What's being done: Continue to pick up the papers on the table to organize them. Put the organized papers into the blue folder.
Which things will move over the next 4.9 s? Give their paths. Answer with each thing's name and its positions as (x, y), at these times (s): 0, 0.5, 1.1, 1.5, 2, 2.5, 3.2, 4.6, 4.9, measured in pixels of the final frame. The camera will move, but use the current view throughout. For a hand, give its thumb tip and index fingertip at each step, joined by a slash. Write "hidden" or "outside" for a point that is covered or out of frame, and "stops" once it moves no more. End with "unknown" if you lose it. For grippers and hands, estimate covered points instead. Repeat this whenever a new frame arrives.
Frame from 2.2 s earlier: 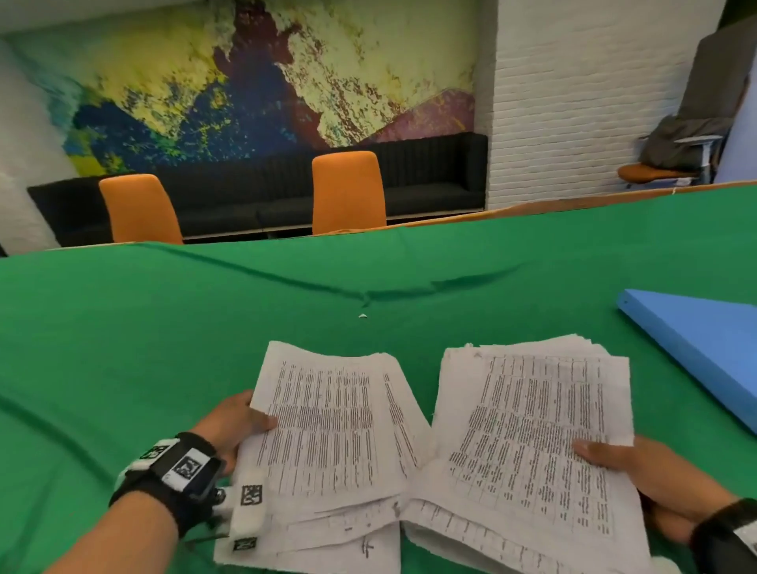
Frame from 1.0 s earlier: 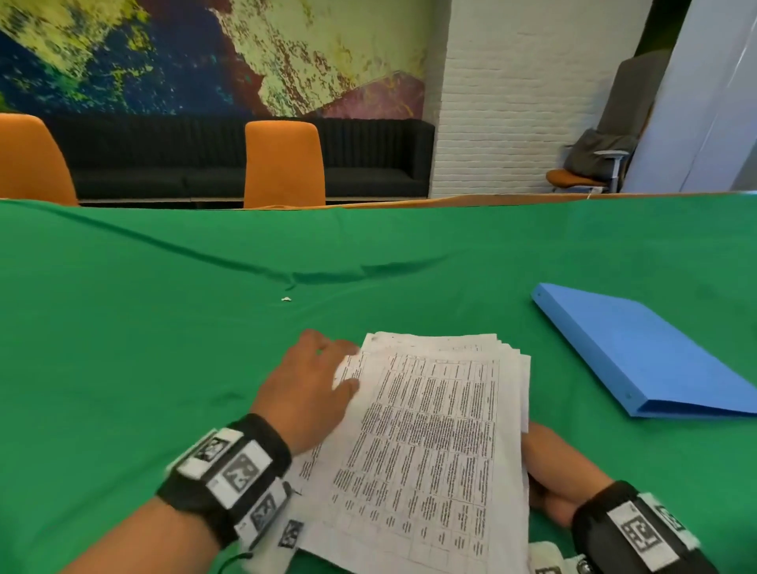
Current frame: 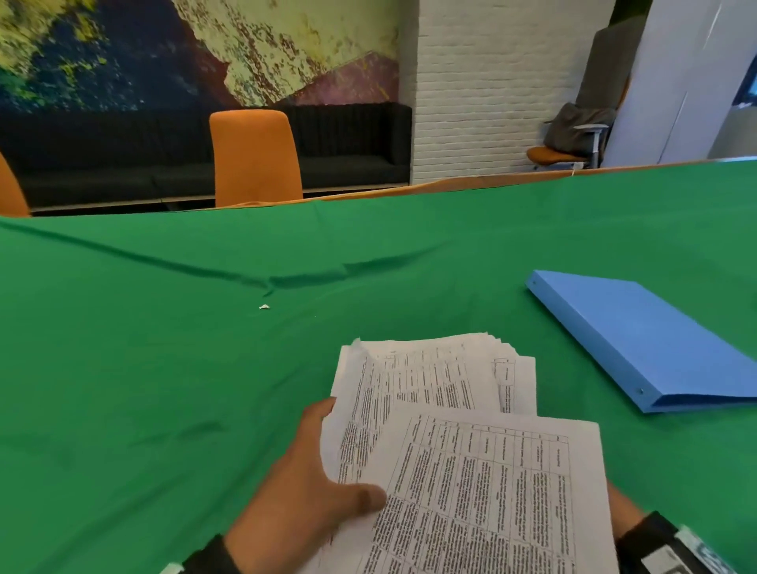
stack of printed papers: (444, 467) (417, 455) (367, 376) (256, 405) (213, 428) (212, 402) (213, 415) (247, 394) (226, 367)
left hand: (388, 504)/(353, 411) (313, 414)/(336, 409) (280, 353)/(277, 307) (157, 377)/(133, 332) (91, 398)/(73, 317) (119, 379)/(61, 319) (119, 427)/(121, 341) (179, 444)/(165, 393) (174, 420)/(163, 389)
right hand: (568, 531)/(559, 541) (515, 399)/(475, 417) (444, 359)/(423, 334) (331, 401)/(330, 353) (303, 389)/(337, 310) (304, 340)/(306, 311) (287, 346)/(299, 315) (295, 428)/(310, 395) (289, 400)/(291, 382)

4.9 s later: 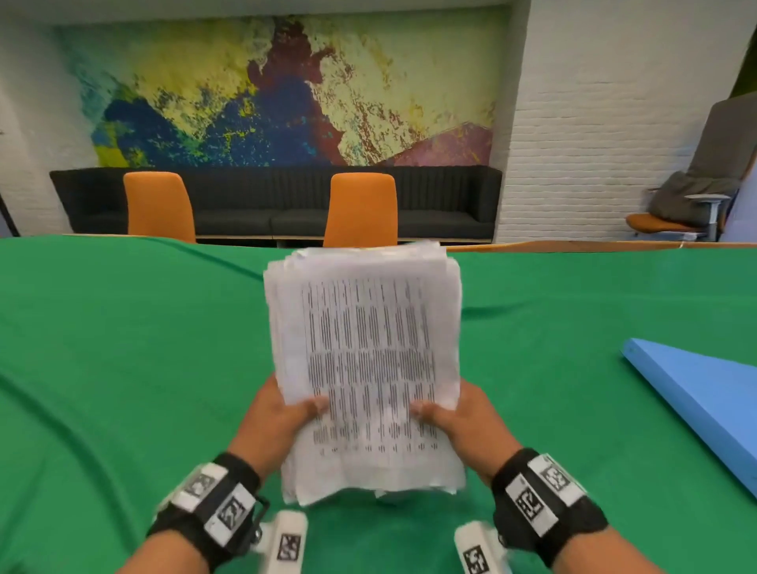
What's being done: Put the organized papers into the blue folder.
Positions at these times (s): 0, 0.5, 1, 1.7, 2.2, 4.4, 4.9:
stack of printed papers: (367, 369) (323, 305) (314, 402) (302, 414) stops
blue folder: (707, 396) (707, 396) (707, 396) (707, 396) (707, 396) hidden (476, 410)
left hand: (329, 400)/(322, 378) (282, 326)/(286, 312) (277, 411)/(267, 409) (241, 435)/(237, 395) (243, 434)/(229, 398) unknown
right hand: (411, 404)/(411, 391) (374, 330)/(370, 319) (354, 412)/(353, 418) (350, 439)/(363, 410) (390, 444)/(383, 443) unknown

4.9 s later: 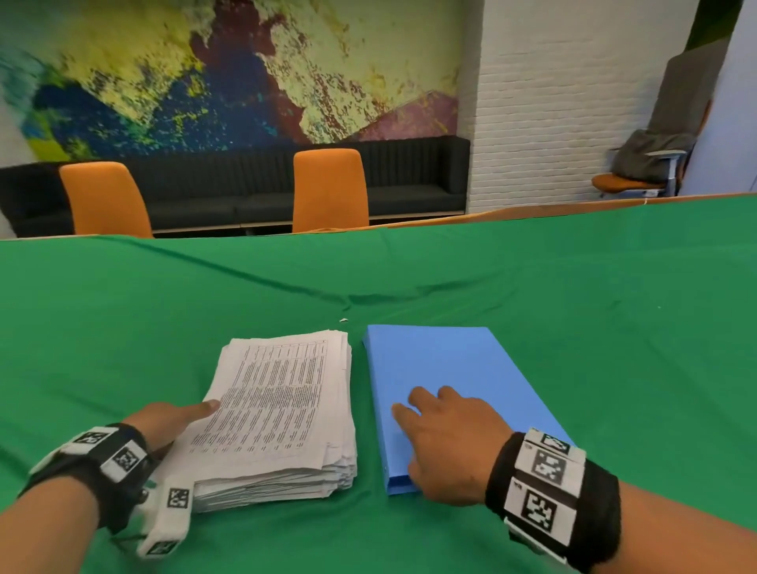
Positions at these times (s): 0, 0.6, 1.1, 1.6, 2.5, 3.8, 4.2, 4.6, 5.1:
stack of printed papers: (276, 412) (275, 407) (278, 399) (276, 322) (455, 369) hidden (505, 346) (424, 433) (417, 485)
blue folder: (455, 391) (470, 390) (470, 390) (470, 390) (470, 390) (433, 390) (350, 431) (334, 449) (391, 416)
left hand: (220, 405)/(189, 429) (234, 412)/(222, 436) (230, 406)/(225, 417) (199, 347)/(206, 313) (403, 388)/(348, 325) (361, 439)/(383, 379) (276, 471)/(305, 448) (306, 480)/(307, 430) (357, 514)/(333, 426)
right hand: (416, 455)/(402, 415) (309, 494)/(329, 459) (318, 495)/(332, 466) (338, 349)/(367, 320) (535, 416)/(512, 376) unknown

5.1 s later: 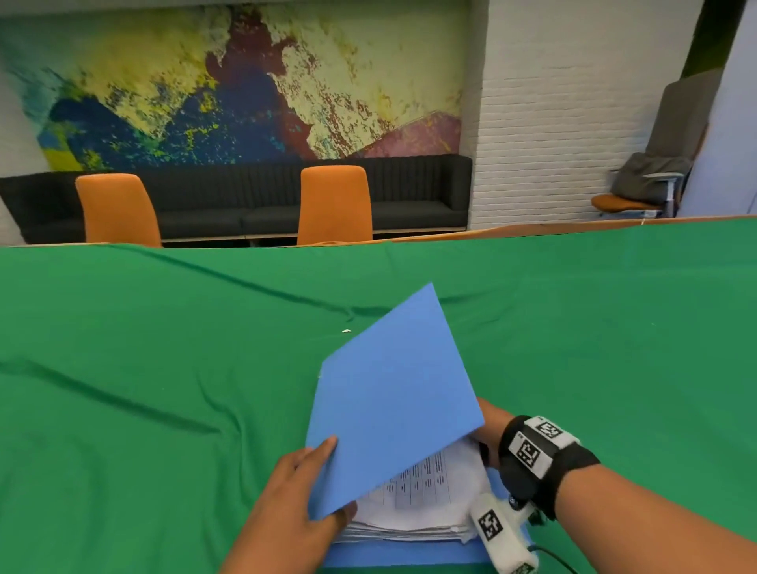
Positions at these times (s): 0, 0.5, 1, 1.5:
blue folder: (393, 420) (415, 449) (436, 436) (684, 375)
left hand: (359, 512)/(337, 430) (350, 436)/(317, 451) (374, 440)/(374, 430) (633, 376)/(613, 377)
right hand: (421, 392)/(428, 414) (495, 468)/(504, 474) (521, 453)/(517, 453) outside

